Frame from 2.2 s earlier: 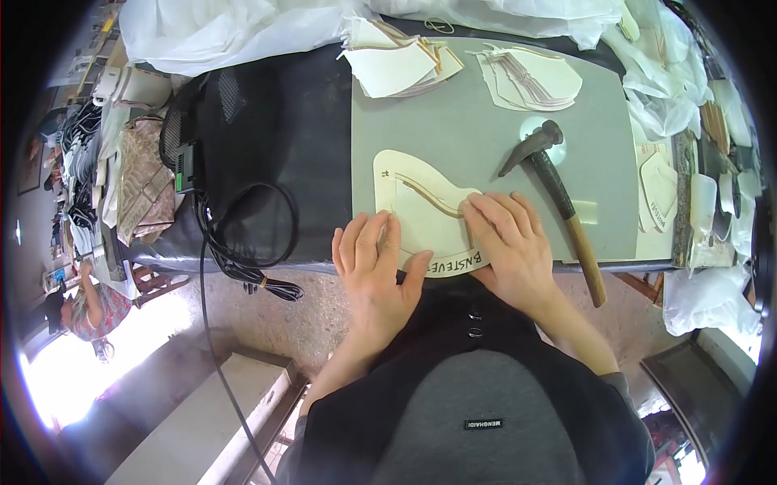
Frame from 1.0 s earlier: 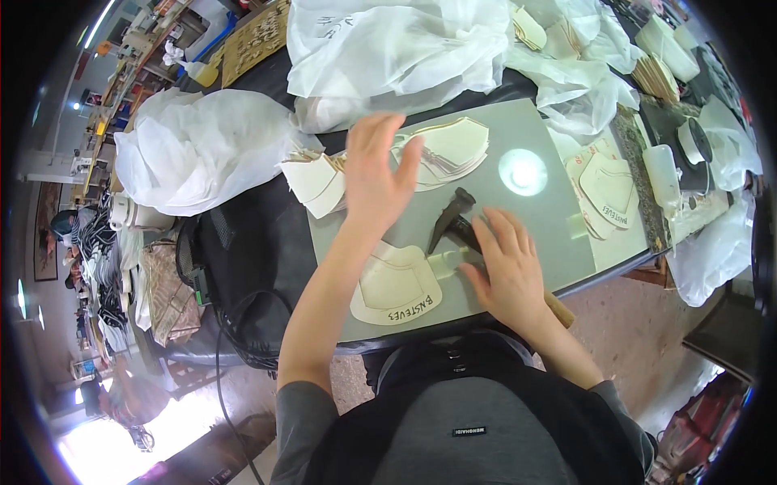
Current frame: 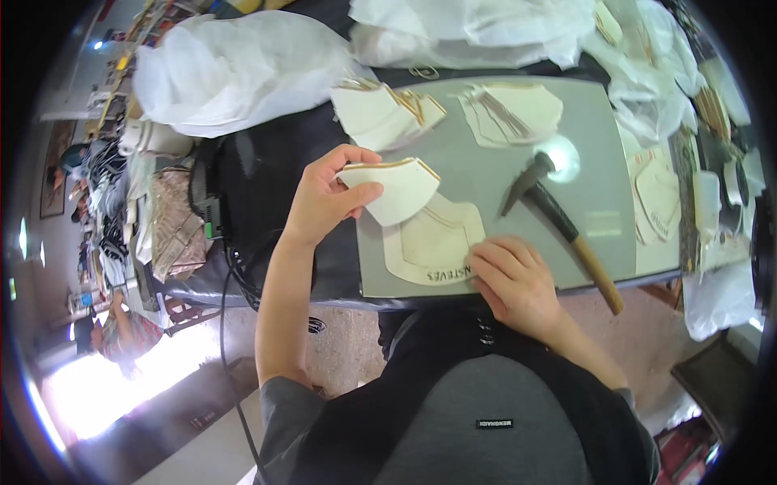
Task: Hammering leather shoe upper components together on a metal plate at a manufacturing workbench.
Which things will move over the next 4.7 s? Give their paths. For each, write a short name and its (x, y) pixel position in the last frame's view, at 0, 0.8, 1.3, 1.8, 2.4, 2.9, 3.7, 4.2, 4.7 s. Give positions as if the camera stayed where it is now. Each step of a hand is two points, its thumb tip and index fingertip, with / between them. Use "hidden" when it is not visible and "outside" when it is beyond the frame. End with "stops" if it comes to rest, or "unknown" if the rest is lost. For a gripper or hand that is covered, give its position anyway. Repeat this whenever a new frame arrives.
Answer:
wooden-handled hammer: (563, 224) (563, 224) (563, 224) (563, 224) (563, 224) (563, 224) (565, 227) (535, 253) (533, 255)
cream template marked BNSTEVE3: (431, 240) (431, 240) (431, 240) (431, 244) (439, 255) stops
white leather shoe piece: (395, 189) (430, 241) (431, 241) (429, 242) (440, 257) stops
left hand: (381, 188)/(379, 164) (412, 238)/(423, 220) (419, 235)/(426, 217) (414, 243)/(410, 205) (421, 260)/(417, 231) (440, 248)/(443, 237) (437, 254)/(451, 242) (440, 255)/(452, 240) (434, 253)/(440, 241)
right hand: (483, 279)/(476, 256) (494, 274)/(486, 254) (495, 273)/(485, 253) (477, 285)/(454, 260) (499, 279)/(479, 253) (493, 262)/(470, 233) (544, 218)/(546, 183) (490, 250)/(510, 241) (485, 251)/(507, 240)

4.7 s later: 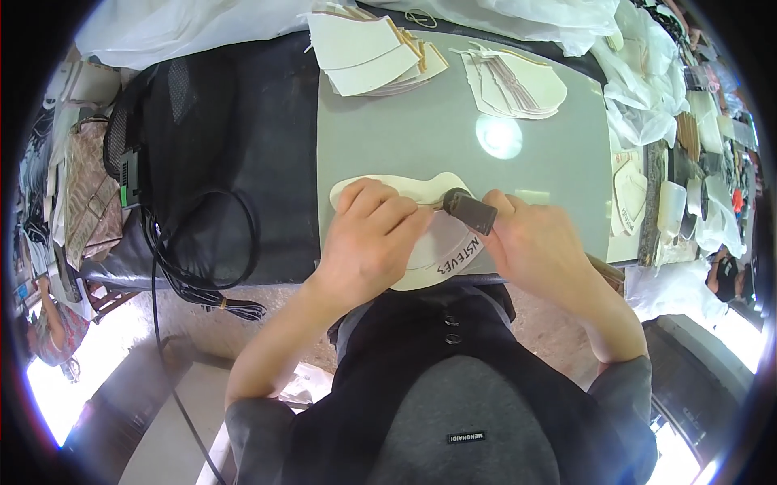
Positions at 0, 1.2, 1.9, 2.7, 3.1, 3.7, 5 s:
wooden-handled hammer: (527, 238) (503, 256) (502, 262) (478, 253) (478, 257) (481, 246) (475, 236)
cream template marked BNSTEVE3: (420, 227) (411, 229) (411, 224) (410, 219) (409, 218) (405, 220) (397, 217)
white leather shoe piece: (422, 233) (415, 238) (414, 235) (412, 231) (410, 231) (408, 232) (400, 227)
left hand: (411, 225)/(423, 212) (390, 232)/(409, 215) (382, 231)/(396, 208) (386, 232)/(390, 206) (384, 242)/(380, 216) (380, 248)/(381, 216) (379, 244)/(367, 218)
right hand: (473, 228)/(499, 218) (468, 251)/(484, 239) (454, 249)/(470, 235) (438, 246)/(458, 238) (435, 244)/(450, 233) (430, 235)/(449, 227) (405, 221)/(432, 211)

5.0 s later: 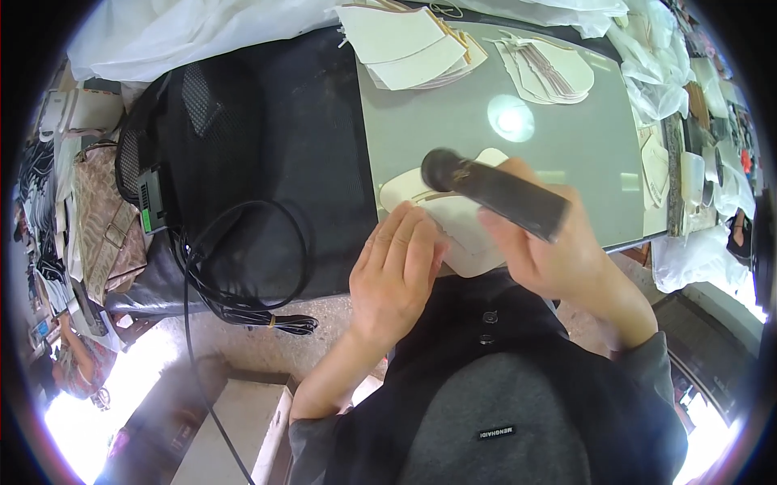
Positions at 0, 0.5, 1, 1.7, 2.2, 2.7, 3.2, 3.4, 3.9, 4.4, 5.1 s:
wooden-handled hammer: (538, 224) (571, 233) (558, 243) (558, 228) (597, 218) (593, 220) (580, 212) (588, 207) (590, 213) (588, 212) (578, 219)
cream template marked BNSTEVE3: (459, 212) (471, 222) (482, 212) (496, 191) (526, 203) (526, 203) (526, 203) (526, 203) (526, 203) (526, 203) (520, 206)
white leather shoe piece: (456, 222) (467, 225) (469, 212) (469, 157) (404, 34) stops
white leather shoe piece: (565, 67) (565, 67) (565, 67) (565, 67) (565, 67) (567, 57) (485, 209) (479, 174) (506, 203) stops
left hand: (437, 241)/(427, 217) (417, 222)/(422, 186) (423, 191)/(433, 163) (438, 146)/(429, 144) (514, 28)/outside (555, 53)/(545, 35) (471, 196)/(461, 167) (459, 163)/(453, 130) (497, 191)/(492, 170) (497, 191)/(497, 175) (496, 205)/(483, 160)
right hand: (470, 216)/(493, 203) (526, 228)/(533, 217) (523, 242)/(536, 233) (543, 189)/(522, 198) (605, 177)/(583, 182) (598, 174)/(577, 182) (580, 156)/(560, 177) (578, 155)/(564, 180) (576, 155)/(563, 179) (576, 153)/(568, 184) (558, 179)/(539, 180)

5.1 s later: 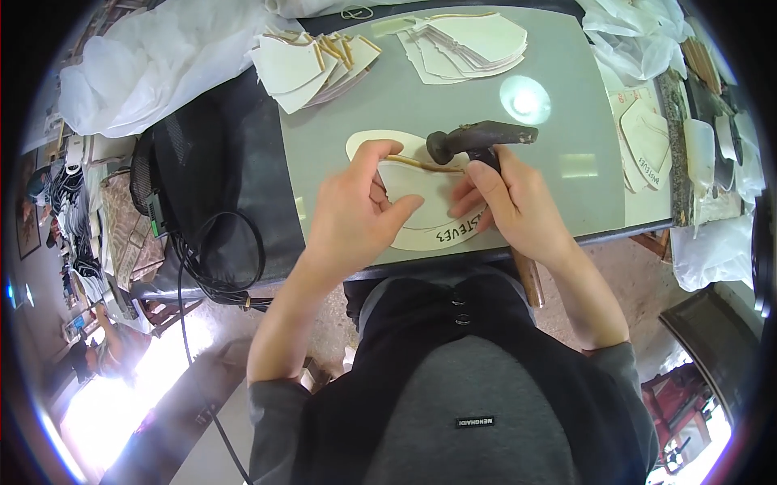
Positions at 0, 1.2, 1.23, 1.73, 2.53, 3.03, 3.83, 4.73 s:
wooden-handled hammer: (507, 206) (534, 224) (533, 224) (547, 211) (533, 221) (511, 220) (493, 217) (485, 208)
left hand: (411, 197)/(397, 154) (433, 188)/(441, 180) (433, 189)/(441, 182) (432, 199)/(447, 188) (414, 202)/(432, 186) (396, 198)/(419, 179) (391, 195)/(405, 174) (381, 201)/(392, 176)
right hand: (468, 163)/(461, 166) (490, 220)/(515, 212) (490, 220)/(515, 212) (501, 203)/(524, 196) (479, 208)/(504, 199) (469, 213)/(494, 203) (447, 207)/(480, 201) (446, 203)/(473, 196)

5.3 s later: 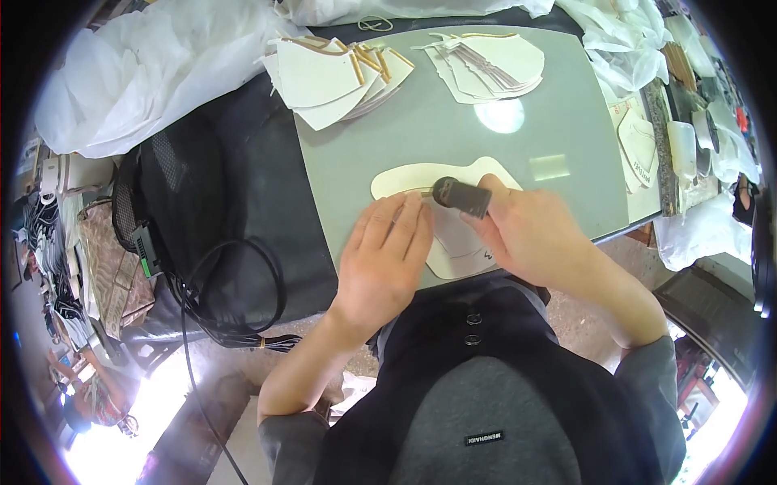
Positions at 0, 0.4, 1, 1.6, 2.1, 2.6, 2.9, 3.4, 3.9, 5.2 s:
wooden-handled hammer: (512, 218) (517, 202) (510, 214) (496, 203) (513, 210) (516, 211) (514, 210) (512, 198) (508, 185) (534, 218)
left hand: (415, 240)/(420, 208) (415, 234)/(420, 210) (411, 212)/(414, 201) (411, 228)/(408, 215) (403, 205)/(409, 192) (403, 200)/(409, 189) (405, 218)/(416, 200) (408, 222)/(411, 201) (406, 222)/(392, 219) (394, 190)/(383, 183)
right hand: (470, 217)/(499, 210) (464, 203)/(492, 195) (466, 213)/(495, 205) (451, 209)/(480, 197) (469, 205)/(488, 199) (475, 195)/(487, 197) (479, 191)/(489, 196) (454, 201)/(481, 190) (445, 194)/(474, 180) (512, 158)/(502, 182)

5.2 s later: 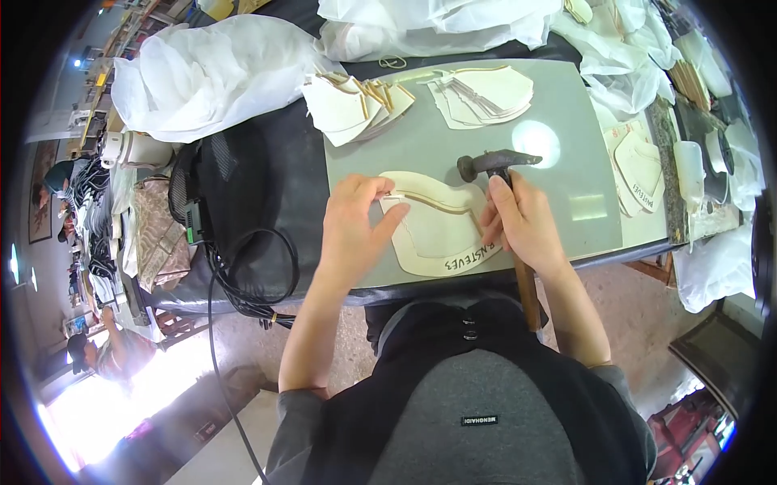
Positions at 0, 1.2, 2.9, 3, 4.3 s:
white leather shoe piece: (435, 226) (435, 222) (342, 108) stops
white leather shoe piece: (498, 89) (498, 89) (501, 74) (498, 86) (445, 213)
left hand: (395, 200)/(387, 194) (391, 189)/(387, 190) (478, 89)/(471, 71) (464, 90)/(460, 74) (424, 209)/(450, 198)

